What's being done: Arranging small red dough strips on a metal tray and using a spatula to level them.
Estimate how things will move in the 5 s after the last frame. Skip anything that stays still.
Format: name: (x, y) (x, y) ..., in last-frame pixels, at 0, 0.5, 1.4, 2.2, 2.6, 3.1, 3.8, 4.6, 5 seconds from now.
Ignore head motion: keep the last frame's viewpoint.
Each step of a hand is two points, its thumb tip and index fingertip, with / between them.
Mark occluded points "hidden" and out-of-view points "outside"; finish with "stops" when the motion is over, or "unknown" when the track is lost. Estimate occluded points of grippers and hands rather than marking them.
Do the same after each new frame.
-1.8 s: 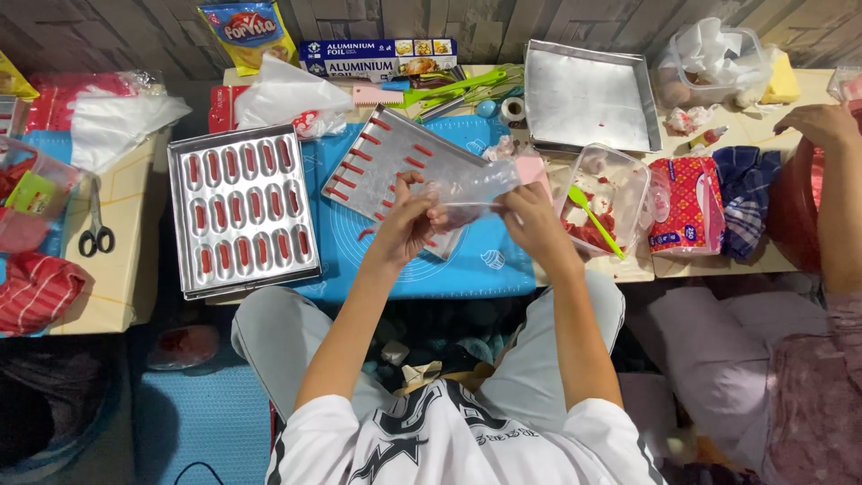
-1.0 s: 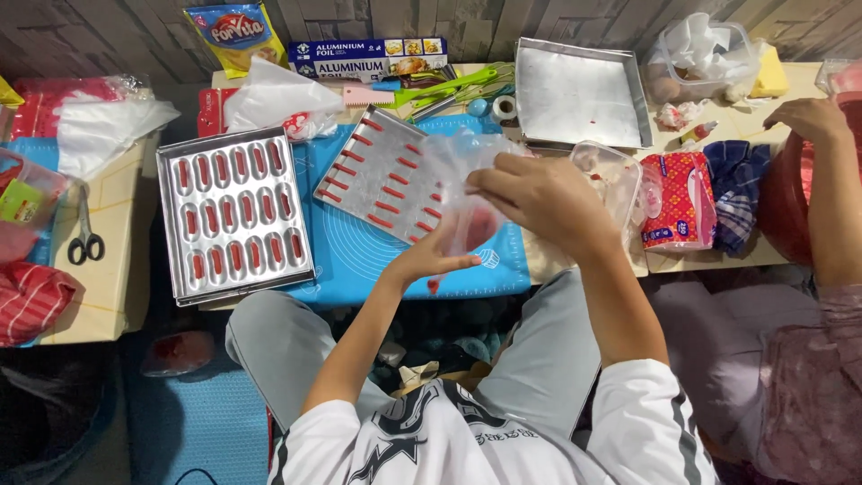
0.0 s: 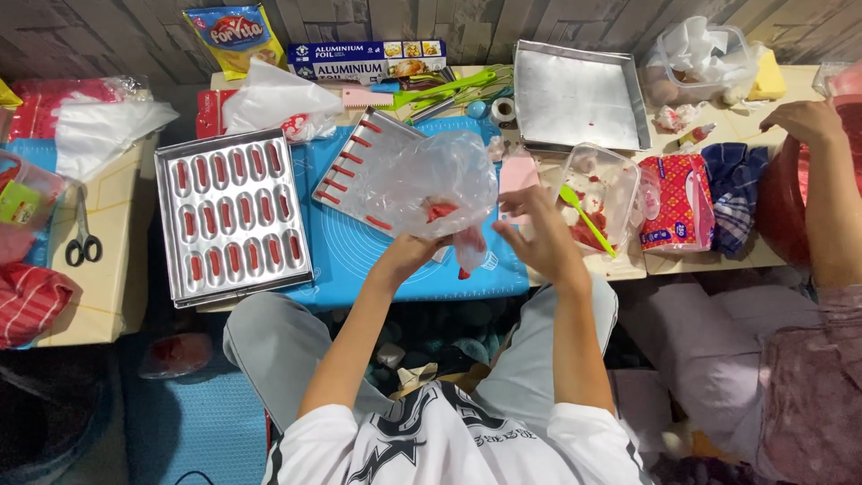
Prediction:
clear plastic piping bag with red dough: (442, 202) (453, 204) (440, 207) (478, 258) (460, 200) (427, 204) (418, 206) (418, 206) (421, 214)
left hand: (462, 233)/(471, 229) (432, 195)/(446, 221) (415, 214)/(427, 229) (448, 317)/(460, 305) (412, 202)/(420, 195) (412, 184)/(415, 170) (398, 175)/(407, 174) (419, 189)/(419, 206) (423, 203)/(427, 210)
right hand: (490, 227)/(499, 201) (479, 224)/(474, 222) (464, 245)/(465, 252) (458, 234)/(459, 227) (468, 171)/(454, 166) (412, 221)/(408, 198) (419, 208)/(418, 212) (422, 207)/(412, 208) (423, 198)/(414, 199)

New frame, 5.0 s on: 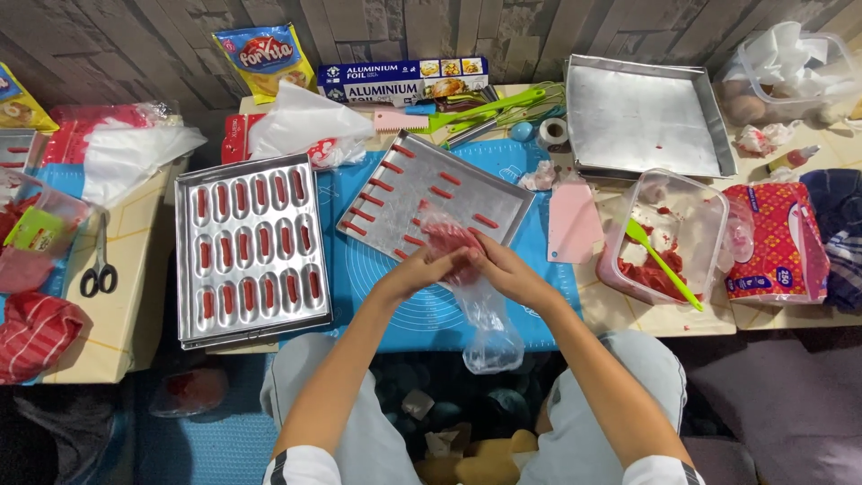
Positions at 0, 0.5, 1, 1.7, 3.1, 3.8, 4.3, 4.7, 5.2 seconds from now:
clear plastic piping bag with red dough: (466, 267) (479, 271) (480, 276) (473, 274) (465, 269) (475, 277) (449, 289) (464, 287) (459, 294)
left hand: (468, 253)/(472, 261) (461, 244)/(439, 281) (467, 252)/(448, 281) (467, 252)/(463, 269) (446, 225)/(462, 229) (462, 262)/(473, 249) (458, 252)/(464, 260) (461, 252)/(469, 253) (459, 263)/(469, 271)
right hand: (469, 251)/(458, 250) (477, 245)/(474, 256) (472, 249)/(480, 271) (473, 247)/(478, 270) (468, 243)/(471, 252) (477, 245)/(470, 247) (480, 238)/(473, 241) (465, 247)/(464, 243) (461, 266)/(462, 236)

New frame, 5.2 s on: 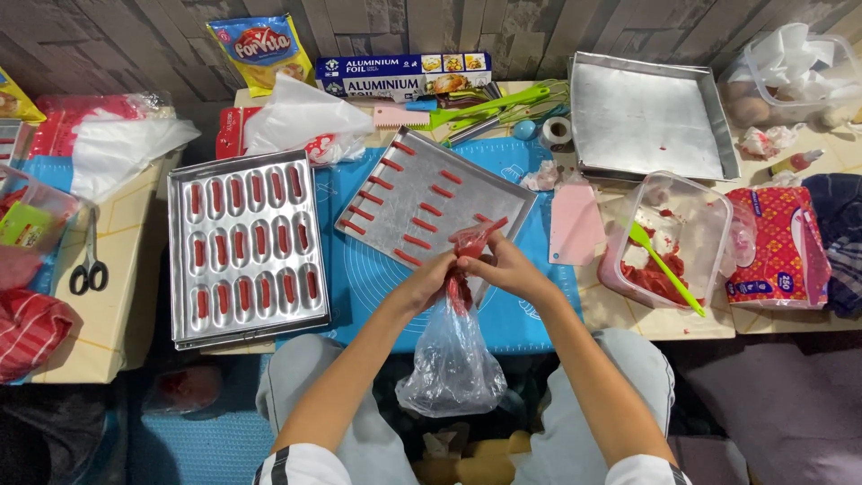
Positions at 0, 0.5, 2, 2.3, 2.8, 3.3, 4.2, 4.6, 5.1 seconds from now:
clear plastic piping bag with red dough: (459, 292) (469, 292) (539, 212) (557, 254) (557, 260) (553, 267) stops
left hand: (459, 260)/(469, 269) (479, 260)/(490, 266) (424, 283)/(425, 270) (413, 285)/(424, 272) (422, 287)/(428, 269) stops
right hand: (462, 264)/(463, 233) (462, 240)/(471, 278) (510, 207)/(536, 206) (519, 212)/(537, 200) (495, 212)/(525, 214) (499, 208)/(520, 205) (490, 210)/(516, 207) (492, 210)/(515, 209) (494, 210)/(512, 213)

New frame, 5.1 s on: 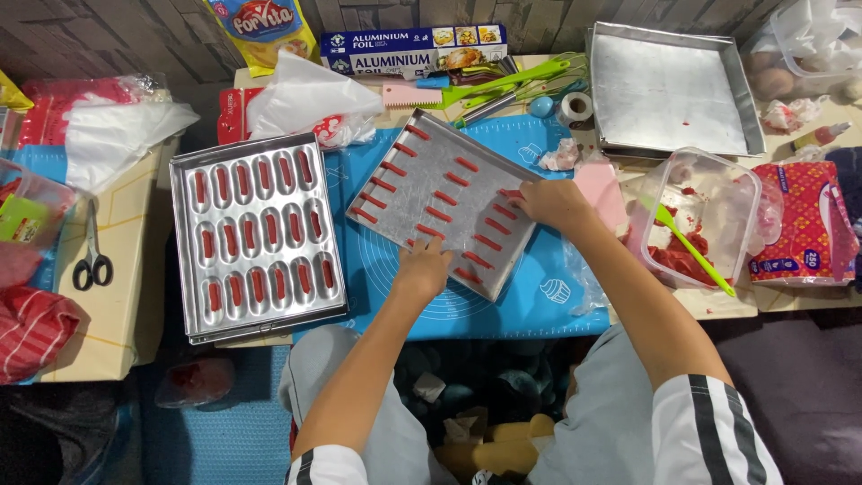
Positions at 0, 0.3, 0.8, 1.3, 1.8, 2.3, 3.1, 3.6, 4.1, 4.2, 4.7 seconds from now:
clear plastic piping bag with red dough: (575, 253) (575, 254) (576, 255) (576, 255) (577, 256) (576, 256) (576, 257) (594, 262) (620, 264) stops
small lime green spatula: (692, 248) (692, 248) (692, 248) (692, 248) (692, 248) (692, 248) (692, 248) (692, 248) (692, 248) (692, 248) (685, 229)
left hand: (440, 273)/(448, 258) (441, 272)/(448, 258) (440, 273)/(447, 257) (441, 274)/(447, 257) (441, 272)/(447, 256) (435, 270)/(446, 255) (427, 263)/(445, 257) (429, 260)/(443, 258) (427, 275)/(441, 263) (422, 284)/(438, 259) (395, 264)/(395, 242)
right hand: (514, 195)/(531, 197) (515, 195)/(532, 200) (516, 198)/(534, 201) (517, 196)/(534, 204) (521, 197)/(532, 203) (525, 198)/(536, 205) (531, 204)/(543, 216) (543, 205)/(558, 219) (652, 187)/(652, 178) (685, 186)/(693, 186) (694, 242)/(684, 222)

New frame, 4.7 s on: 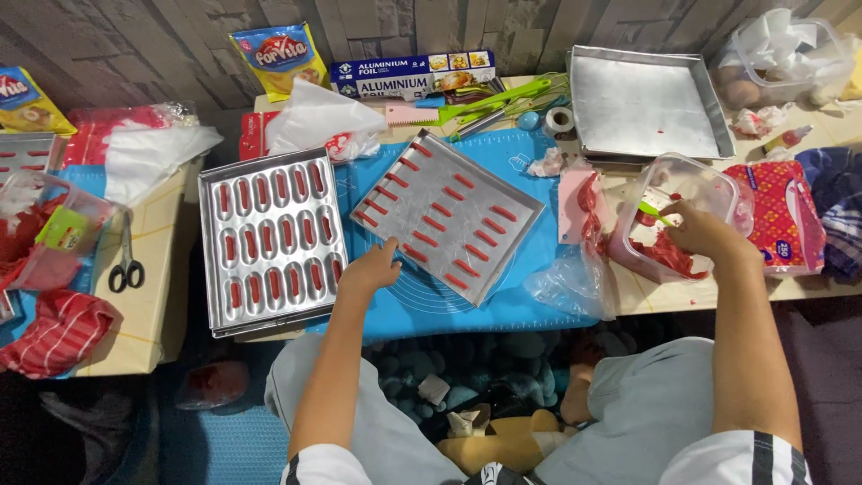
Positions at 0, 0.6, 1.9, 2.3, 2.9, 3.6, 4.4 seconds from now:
flat metal tray with red dough strips: (446, 216) (449, 215) (461, 178) (481, 209) (470, 188) (463, 181) (459, 179)
small lime green spatula: (660, 217) (629, 211) (518, 229) (463, 257) (460, 280) (463, 292) (472, 288)
left hand: (394, 263)/(394, 243) (397, 241)/(393, 239) (383, 197)/(409, 198) (399, 204)/(424, 207) (376, 199)/(409, 196) (365, 205)/(404, 193) (366, 209)/(398, 197)
right hand: (675, 233)/(665, 216) (643, 218)/(615, 193) (501, 224)/(481, 219) (462, 277)/(447, 255) (464, 301)/(452, 288) (469, 311)/(456, 295) (478, 301)/(460, 284)

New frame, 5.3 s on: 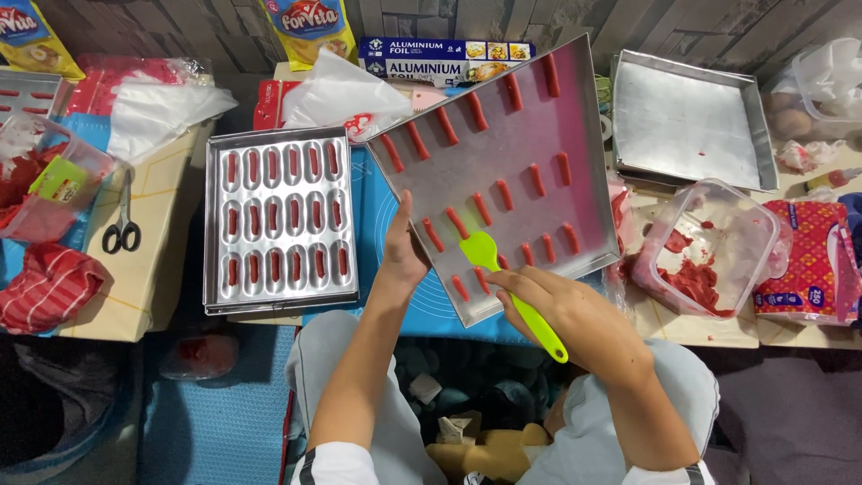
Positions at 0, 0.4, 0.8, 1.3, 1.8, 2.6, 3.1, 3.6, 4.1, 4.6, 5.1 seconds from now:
flat metal tray with red dough strips: (494, 182) (496, 186) (503, 199) (497, 188) (489, 180) (488, 182) (494, 194) (494, 190) (489, 183) (489, 186) (466, 168)
small lime green spatula: (515, 295) (518, 315) (509, 276) (545, 265) (540, 272) (566, 258) (576, 258) (594, 236) (608, 247) (642, 238) (564, 289)
left hand: (397, 198)/(430, 190) (404, 198)/(436, 193) (415, 199)/(443, 199) (402, 196)/(433, 201) (380, 193)/(418, 186) (388, 193)/(424, 185) (401, 197)/(432, 194) (393, 194)/(428, 189) (394, 195)/(413, 178) (393, 195)/(410, 178) (370, 187)/(391, 176)
right hand: (508, 313)/(493, 288) (508, 327)/(492, 304) (502, 295)/(491, 265) (528, 279)/(523, 245) (532, 289)/(516, 263) (556, 269)/(540, 252) (568, 268)/(547, 243) (583, 240)/(564, 216) (597, 255)/(581, 236) (634, 238)/(618, 220) (552, 301)/(535, 278)

